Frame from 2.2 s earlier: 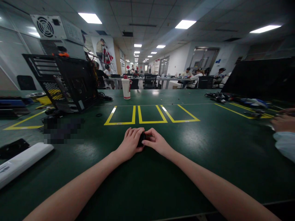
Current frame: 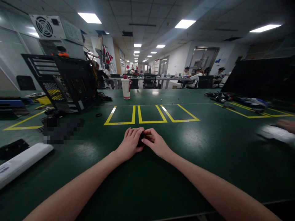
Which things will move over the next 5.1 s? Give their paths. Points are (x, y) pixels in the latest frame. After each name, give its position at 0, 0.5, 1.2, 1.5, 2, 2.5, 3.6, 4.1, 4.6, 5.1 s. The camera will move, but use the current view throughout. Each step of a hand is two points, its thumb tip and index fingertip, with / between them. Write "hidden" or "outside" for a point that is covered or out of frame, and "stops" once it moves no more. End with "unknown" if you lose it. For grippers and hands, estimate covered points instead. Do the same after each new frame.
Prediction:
right hand: (143, 140)/(143, 134) (142, 144)/(142, 136) (141, 144)/(141, 137) (140, 144)/(140, 135) (141, 142)/(140, 135) (140, 140)/(141, 134) (141, 141)/(141, 136) (140, 146)/(141, 137) (140, 143)/(140, 136) (140, 142)/(140, 134)

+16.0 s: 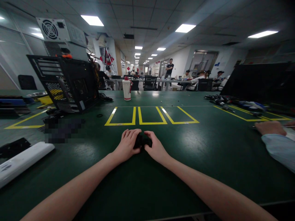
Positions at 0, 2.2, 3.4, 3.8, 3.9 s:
right hand: (147, 145)/(144, 133) (194, 176)/(190, 166) (188, 176)/(186, 170) stops

